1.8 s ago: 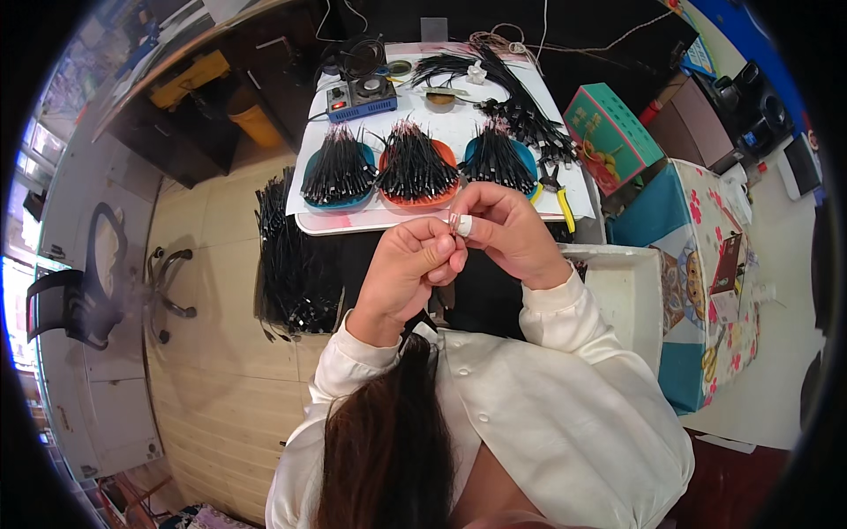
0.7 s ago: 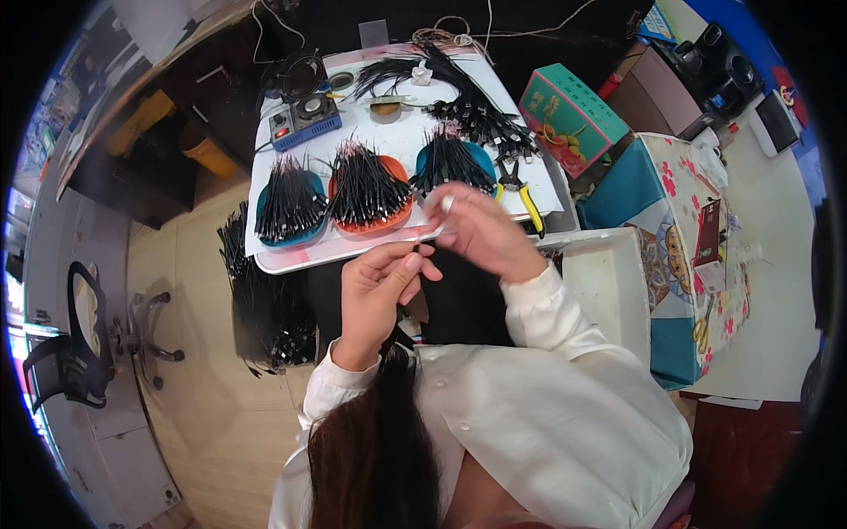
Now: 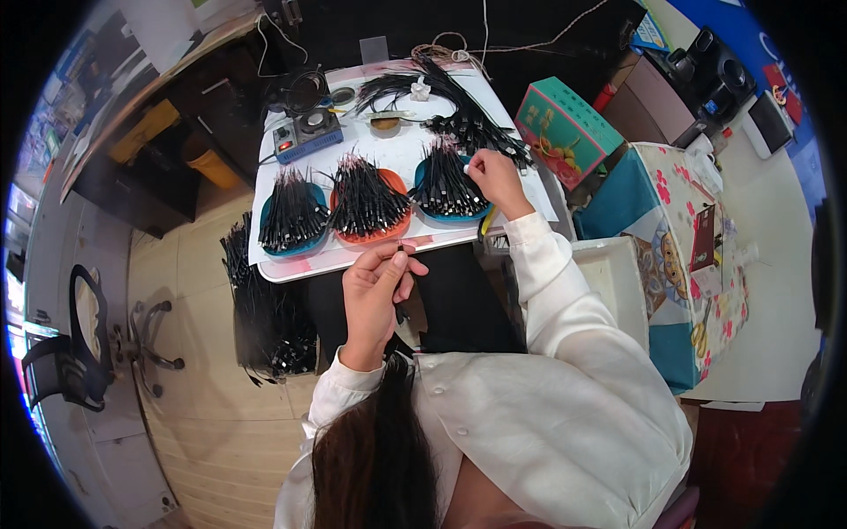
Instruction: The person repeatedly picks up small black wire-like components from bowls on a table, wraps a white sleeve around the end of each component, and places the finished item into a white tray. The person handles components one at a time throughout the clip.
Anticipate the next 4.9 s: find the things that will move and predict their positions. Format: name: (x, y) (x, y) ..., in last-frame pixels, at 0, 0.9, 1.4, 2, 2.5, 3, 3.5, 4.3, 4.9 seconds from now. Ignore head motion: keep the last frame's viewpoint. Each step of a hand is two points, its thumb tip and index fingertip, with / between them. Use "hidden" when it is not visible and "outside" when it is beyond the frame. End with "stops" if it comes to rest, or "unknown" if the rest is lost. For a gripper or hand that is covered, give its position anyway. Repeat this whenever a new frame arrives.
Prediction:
black cable bundle with stripped wire ends: (401, 250) (404, 240) (414, 248) (421, 249) (430, 265) (417, 254) (395, 254) (429, 319) (412, 309)
long black USB cable: hidden hidden hidden hidden hidden (479, 107) (492, 93) (388, 273) (414, 342)
left hand: (400, 254)/(410, 247) (401, 246)/(405, 231) (410, 254)/(420, 245) (415, 254)/(426, 244) (424, 265)/(437, 272) (415, 259)/(426, 264) (392, 258)/(406, 262) (426, 327)/(439, 320) (402, 310)/(418, 291)
right hand: (468, 168)/(476, 171) (436, 254)/(433, 249) (424, 242)/(422, 234) (432, 239)/(427, 235) (439, 252)/(430, 249) (472, 105)/(477, 108) (488, 95)/(493, 101) (426, 270)/(415, 262) (438, 299)/(430, 290)

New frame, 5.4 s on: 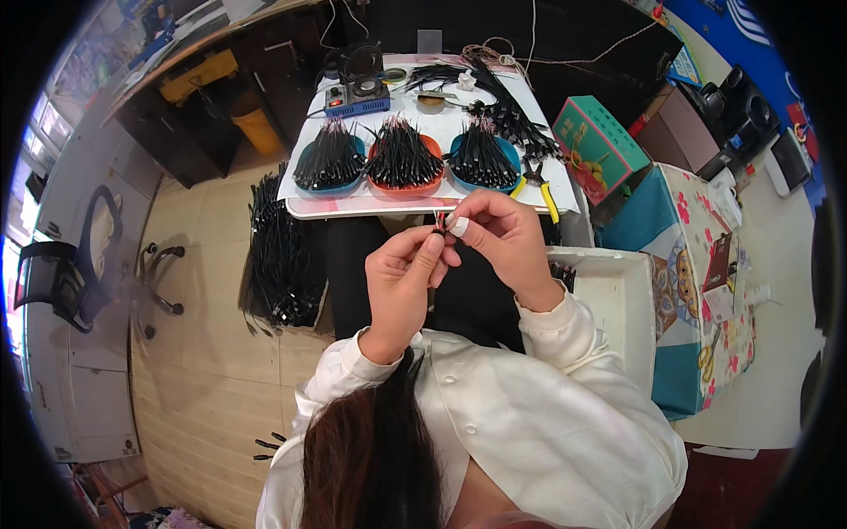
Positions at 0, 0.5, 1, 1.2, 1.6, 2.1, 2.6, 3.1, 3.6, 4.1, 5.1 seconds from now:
black cable bundle with stripped wire ends: (441, 231) (446, 235) (456, 249) (455, 250) (459, 249) (463, 255) (459, 257) (451, 260) (464, 274) (469, 264) (466, 270)
left hand: (435, 236)/(450, 229) (440, 241)/(453, 236) (449, 253)/(463, 255) (450, 252)/(463, 254) (453, 254)/(466, 257) (456, 260)/(469, 265) (454, 261)/(467, 264) (446, 264)/(453, 271) (458, 277)/(464, 286) (455, 281)/(461, 263) (460, 278)/(467, 273)
right hand: (458, 228)/(455, 220) (463, 228)/(458, 218) (465, 234)/(455, 232) (464, 235)/(457, 239) (464, 233)/(455, 234) (469, 239)/(460, 233) (466, 237)/(461, 220) (503, 198)/(512, 215) (484, 273)/(479, 257) (480, 272)/(473, 264) (491, 268)/(483, 256)

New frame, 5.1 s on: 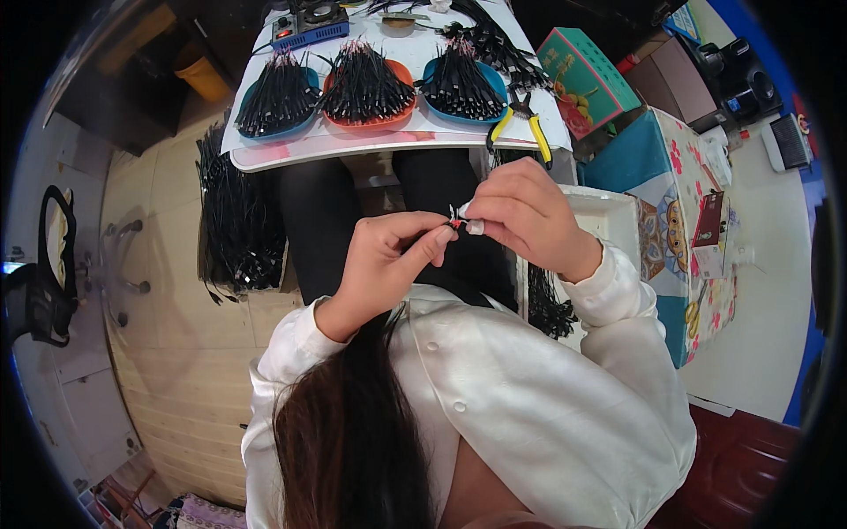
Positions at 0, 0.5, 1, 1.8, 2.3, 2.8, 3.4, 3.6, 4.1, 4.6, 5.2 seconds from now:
black cable bundle with stripped wire ends: (453, 225) (439, 246) (423, 239) (440, 247) (438, 245) (441, 255) (439, 247) (429, 224) (415, 111) (317, 123) (301, 140)
left hand: (446, 234)/(453, 227) (434, 251)/(444, 253) (415, 242)/(425, 236) (429, 246)/(436, 237) (430, 249)/(440, 240) (424, 253)/(443, 262) (429, 251)/(440, 240) (420, 227)/(427, 219) (403, 116)/(411, 104) (382, 17)/(382, 14) (368, 23)/(371, 25)
right hand: (483, 221)/(475, 209) (471, 247)/(463, 225) (477, 215)/(472, 200) (453, 243)/(449, 250) (458, 247)/(455, 238) (457, 256)/(459, 244) (453, 253)/(455, 234) (455, 227)/(456, 207) (457, 123)/(458, 114) (379, 237)/(375, 236) (375, 248)/(378, 246)

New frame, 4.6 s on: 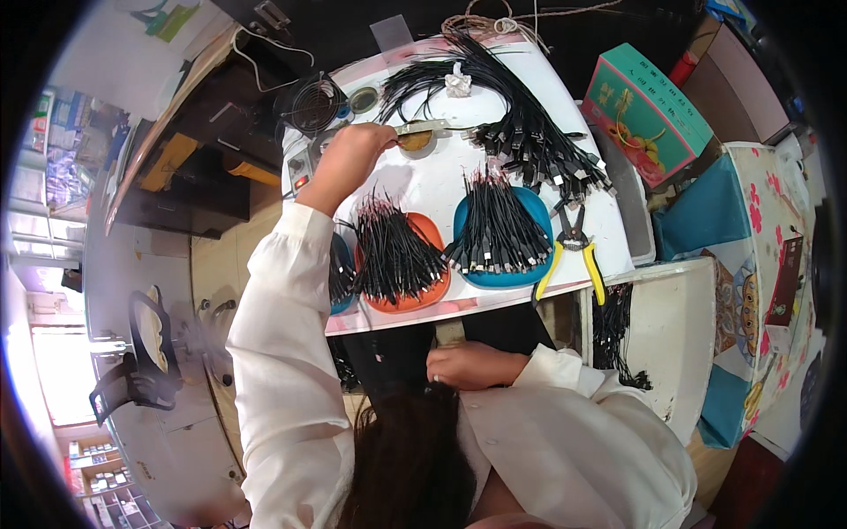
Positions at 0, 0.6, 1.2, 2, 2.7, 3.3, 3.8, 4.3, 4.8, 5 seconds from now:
black cable bundle with stripped wire ends: (360, 298) (353, 303) (354, 303) (363, 309) (367, 310) (514, 436) (692, 339) (605, 341) hidden hidden
left hand: (391, 144)/(391, 138) (384, 138)/(389, 138) (367, 135)/(371, 133) (314, 155)/(313, 151) (308, 149)/(307, 145) (495, 443)/(502, 414) (475, 358)/(484, 338) (336, 290)/(333, 284) (322, 230)/(314, 236) (306, 235)/(305, 238)
right hand: (439, 379)/(436, 379) (440, 381)/(442, 377) (441, 380)/(442, 375) (444, 378)/(447, 374) (444, 375)/(447, 371) (468, 426)/(463, 392) (676, 373)/(669, 377) (598, 339)/(613, 346) (446, 263)/(461, 261) (420, 235)/(440, 230)

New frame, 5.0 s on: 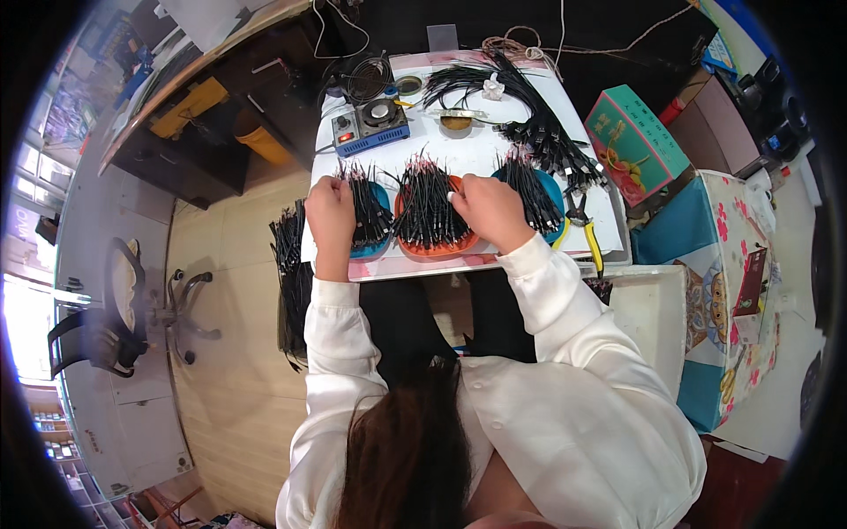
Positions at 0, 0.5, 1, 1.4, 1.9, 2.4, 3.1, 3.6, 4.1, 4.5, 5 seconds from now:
black cable bundle with stripped wire ends: (339, 179) (383, 228) (434, 259) (452, 269) (459, 276) (458, 284) (465, 287) (468, 293) (478, 299) (492, 299) (472, 267)
left hand: (343, 183)/(340, 187) (374, 218)/(384, 218) (422, 262)/(434, 253) (446, 276)/(447, 264) (457, 287)/(460, 271) (454, 286)/(454, 277) (458, 291)/(459, 289) (455, 295)/(461, 302) (471, 300)/(479, 304) (487, 306)/(497, 294) (470, 272)/(480, 266)
right hand: (454, 196)/(470, 196) (452, 179)/(458, 177) (447, 284)/(446, 278) (474, 285)/(476, 270) (478, 274)/(479, 261) (476, 294)/(482, 282) (473, 280)/(474, 277) (474, 284)/(476, 279) (488, 287)/(480, 281) (494, 286)/(489, 288) (543, 187)/(549, 186)

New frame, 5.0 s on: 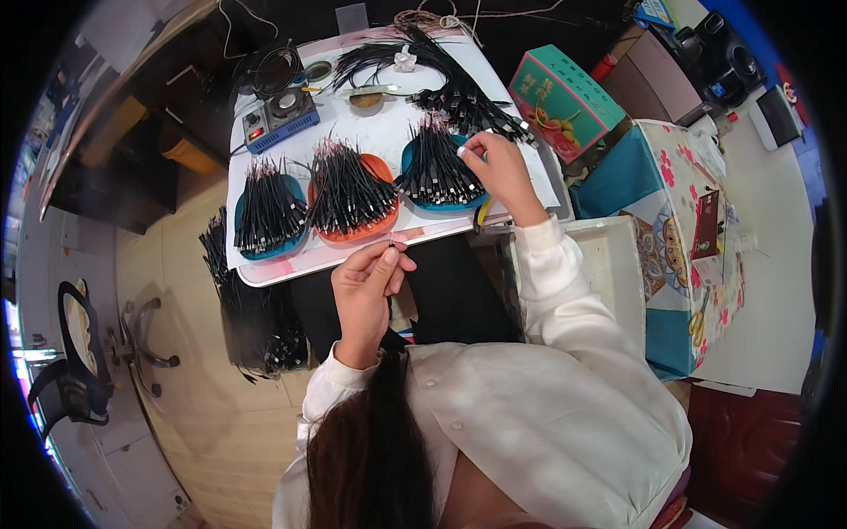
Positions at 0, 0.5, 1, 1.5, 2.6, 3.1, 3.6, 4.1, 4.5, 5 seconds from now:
black cable bundle with stripped wire ends: (392, 246) (382, 242) (380, 252) (384, 254) (413, 282) (421, 262) (394, 244) (355, 253) (323, 231) (397, 310)
short black connector cable: (462, 169) (455, 153) (439, 236) (393, 285) hidden hidden hidden hidden hidden hidden
left hand: (390, 252)/(400, 243) (380, 250)/(390, 242) (373, 243)/(384, 229) (379, 261)/(387, 242) (404, 283)/(422, 282) (418, 270)/(426, 270) (385, 249)/(399, 250) (350, 261)/(366, 263) (313, 251)/(315, 216) (386, 332)/(400, 324)
right hand: (463, 152)/(471, 150) (456, 145)/(467, 147) (429, 202)/(427, 204) (401, 278)/(402, 263) (420, 264)/(412, 253) (440, 207)/(434, 207) (431, 42)/(427, 32) (498, 1)/(502, 7) (391, 267)/(394, 263) (399, 297)/(386, 289)

